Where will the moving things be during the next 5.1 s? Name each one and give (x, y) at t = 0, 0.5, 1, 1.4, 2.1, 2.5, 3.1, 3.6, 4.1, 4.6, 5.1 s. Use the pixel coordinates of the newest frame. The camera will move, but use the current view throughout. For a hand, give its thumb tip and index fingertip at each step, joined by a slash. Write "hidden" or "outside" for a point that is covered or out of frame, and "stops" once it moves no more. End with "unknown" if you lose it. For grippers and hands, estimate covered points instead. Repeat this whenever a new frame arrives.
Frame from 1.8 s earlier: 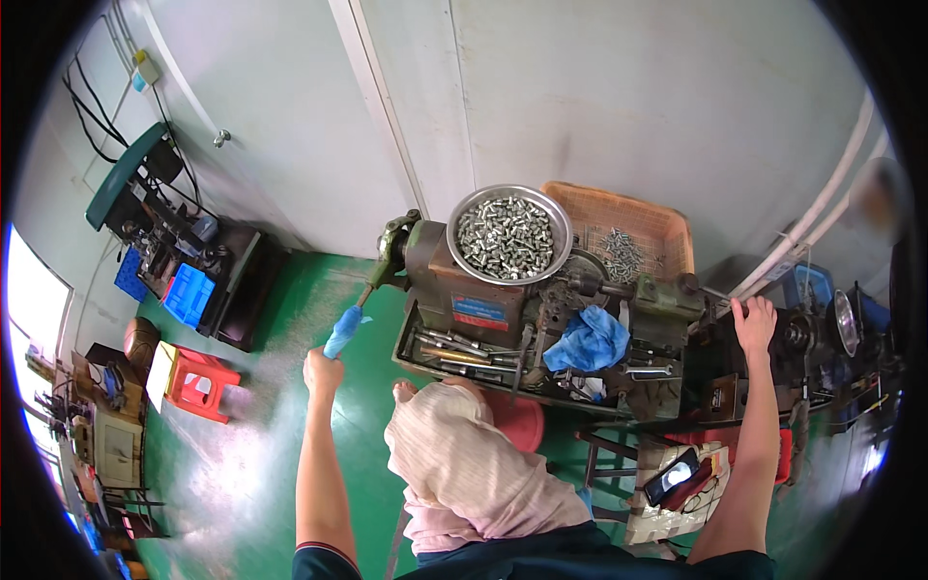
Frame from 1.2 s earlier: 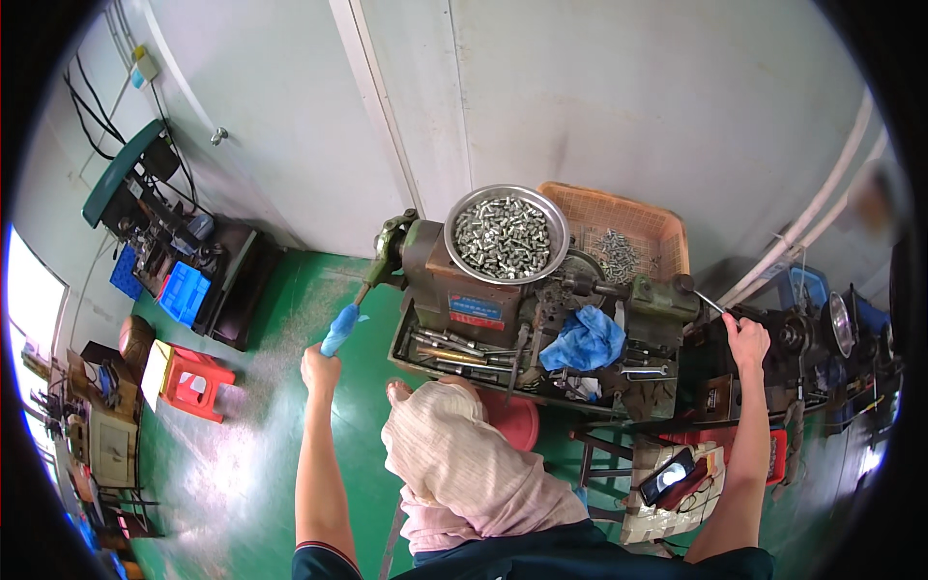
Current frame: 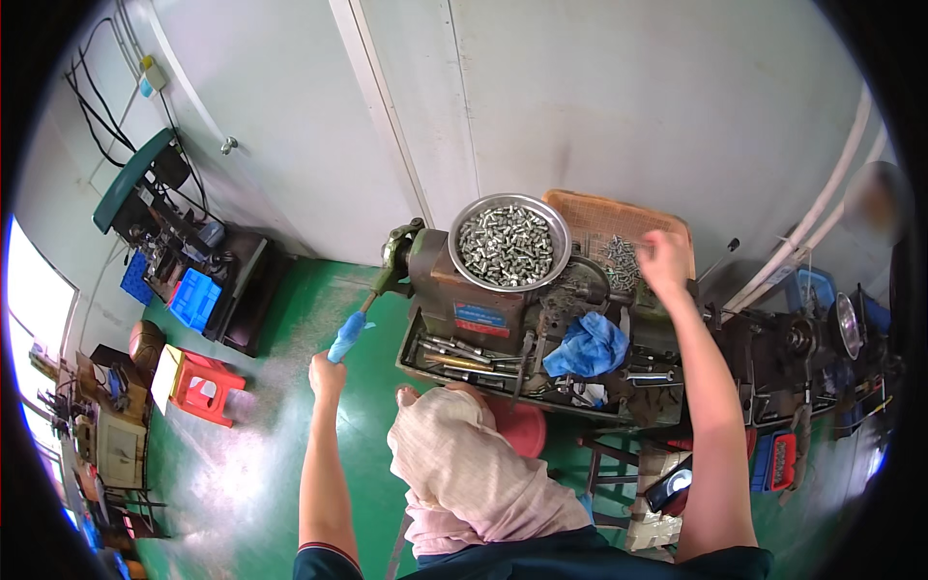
lathe lever with blue-wrapped handle: (357, 322) (363, 328) (383, 330) stops
small silver metal part: hidden hidden hidden (543, 222) (548, 215) (575, 246) hidden hidden hidden hidden hidden
left hand: (335, 361)/(336, 357) (348, 367)/(346, 367) (374, 371)/(372, 372) stops
right hand: (645, 253)/(648, 242) (556, 285)/(554, 277) (593, 247)/(593, 244) (547, 225)/(545, 216) (547, 219)/(548, 213) (578, 257)/(577, 246) (554, 281)/(554, 270) stops

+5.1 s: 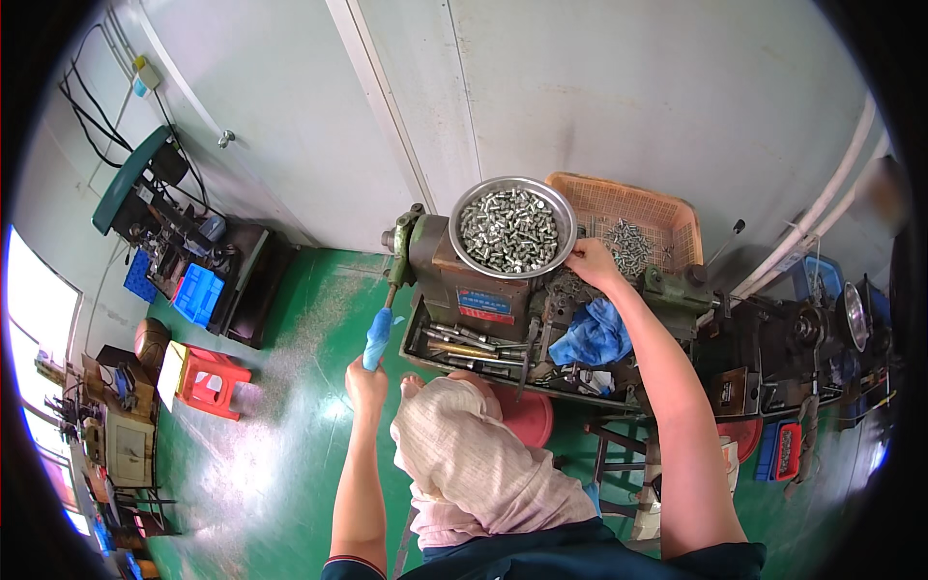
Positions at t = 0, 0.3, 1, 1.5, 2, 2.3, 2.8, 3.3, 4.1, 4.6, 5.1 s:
lathe lever with blue-wrapped handle: (386, 318) (384, 318) (386, 316) (358, 313) (358, 310) (358, 310) (359, 311) (359, 311) (357, 309) (370, 315) (383, 318)
thin metal lever with black knob: (725, 244) (725, 244) (725, 244) (725, 244) (729, 278) (730, 296) (729, 297) (728, 299) (727, 247) stops
left hand: (374, 364)/(375, 360) (373, 364)/(375, 360) (375, 363)/(377, 359) (340, 353)/(339, 348) (339, 350)/(338, 346) (338, 351)/(338, 347) (340, 352)/(340, 346) (340, 351)/(340, 344) (339, 351)/(339, 346) (357, 359)/(355, 358) (372, 364)/(374, 360)
right hand: (567, 262)/(565, 255) (564, 266)/(564, 258) (561, 272)/(562, 265) (576, 259)/(579, 253) (741, 272)/(751, 277) (742, 306)/(758, 323) (741, 309)/(757, 325) (739, 311)/(755, 329) (650, 240)/(654, 230) (560, 270)/(559, 261) (585, 205)/(589, 203)

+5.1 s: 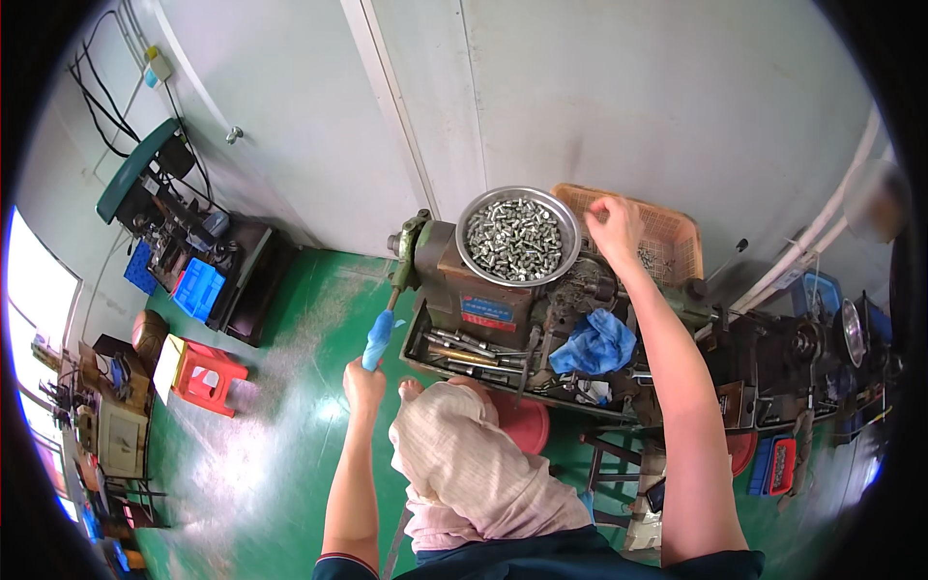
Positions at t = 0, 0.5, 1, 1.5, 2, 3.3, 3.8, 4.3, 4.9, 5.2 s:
lathe lever with blue-wrapped handle: (386, 320) (386, 321) (387, 320) (385, 319) (370, 318) stops
thin metal lever with black knob: (726, 261) (726, 261) (726, 261) (726, 261) (726, 261) (726, 310) (726, 310) (725, 311) (721, 254) (721, 254)
left hand: (373, 366)/(375, 362) (373, 367)/(375, 363) (372, 366)/(375, 363) (371, 367)/(374, 363) (355, 358)/(354, 354) (340, 353)/(340, 349) (339, 354)/(339, 345) (339, 353)/(340, 345) (340, 351)/(340, 344) (347, 358)/(346, 353)
right hand: (589, 217)/(594, 215) (548, 211)/(550, 208) (577, 248)/(580, 240) (565, 279)/(566, 272) (564, 280)/(564, 273) (735, 320)/(754, 334) (734, 320)/(753, 337) (734, 322)/(753, 340) (640, 253)/(642, 243) (567, 282)/(567, 273)

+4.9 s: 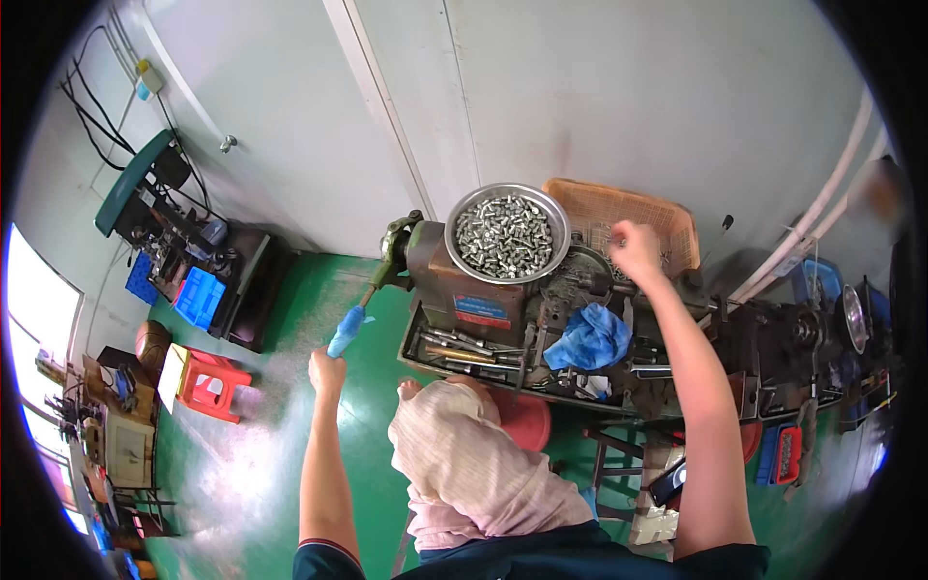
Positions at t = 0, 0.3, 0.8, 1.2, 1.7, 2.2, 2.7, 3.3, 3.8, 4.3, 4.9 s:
lathe lever with blue-wrapped handle: (355, 316) (358, 321) (377, 325) (377, 326) (377, 327) (376, 325) (378, 324) (353, 318) stops
thin metal lever with black knob: (715, 244) (715, 244) (715, 244) (715, 244) (715, 244) (715, 244) (715, 244) (715, 244) (720, 291) (720, 297) (719, 300)
small silver metal part: hidden hidden hidden (530, 212) (565, 198) hidden hidden hidden hidden hidden hidden
left hand: (334, 358)/(333, 351) (340, 364)/(340, 359) (367, 371)/(368, 367) (368, 370)/(368, 367) (368, 371)/(369, 368) (368, 370)/(368, 367) (368, 370)/(369, 367) (335, 359)/(334, 356) stops
right hand: (627, 244)/(629, 234) (554, 277)/(554, 268) (573, 250)/(575, 244) (532, 219)/(528, 208) (560, 205)/(563, 197) (555, 277)/(556, 270) (551, 277)/(549, 268) (629, 230)/(633, 228) (735, 297)/(749, 303) (732, 308)/(751, 326) (732, 310)/(749, 329)

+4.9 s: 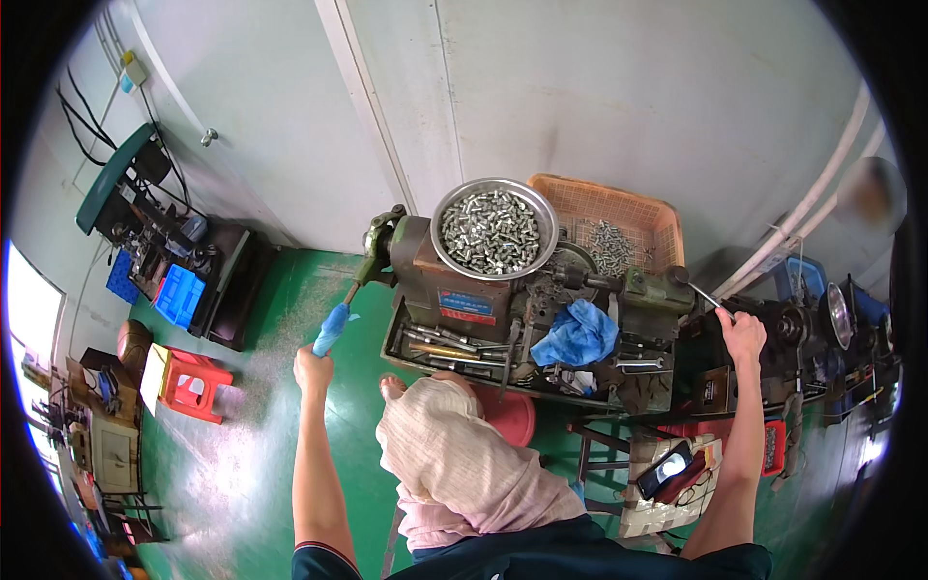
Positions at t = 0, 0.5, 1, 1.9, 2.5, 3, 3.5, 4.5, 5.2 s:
thin metal lever with black knob: (709, 299) (707, 299) (700, 243) stops
left hand: (322, 356)/(323, 349) (321, 357)/(323, 350) (331, 360)/(316, 341) outside outside outside outside outside outside
right hand: (721, 309)/(737, 328) (719, 311)/(736, 328) (629, 240)/(636, 217) (597, 289)/(605, 276) (636, 425)/(644, 417) (620, 431)/(626, 427) (624, 428)/(630, 424) (661, 421)/(669, 422) (632, 382)/(635, 379)

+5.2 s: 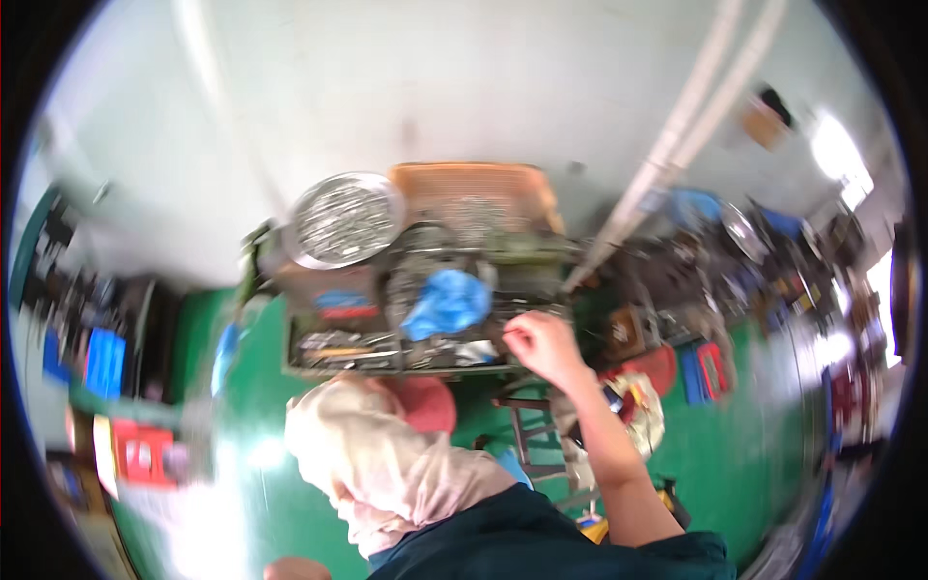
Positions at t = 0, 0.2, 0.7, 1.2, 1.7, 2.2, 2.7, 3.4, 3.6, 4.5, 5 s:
lathe lever with blue-wrapped handle: (229, 335) (229, 335) (229, 335) (243, 341) (262, 339) (261, 338) (263, 337) (259, 341) (259, 338) (235, 339) hidden
thin metal lever with black knob: (566, 191) (566, 191) (566, 191) (566, 191) (566, 191) (566, 191) (566, 191) (566, 191) (566, 191) (559, 188) (577, 235)
right hand: (511, 336)/(513, 332) (453, 279)/(454, 275) (405, 245)/(405, 239) (405, 252)/(400, 242) (410, 245)/(403, 238) (384, 192)/(380, 188) (384, 186)/(383, 181) (405, 253)/(401, 244) (404, 254)/(398, 244) (536, 188)/(545, 186) (597, 240)/(621, 250)

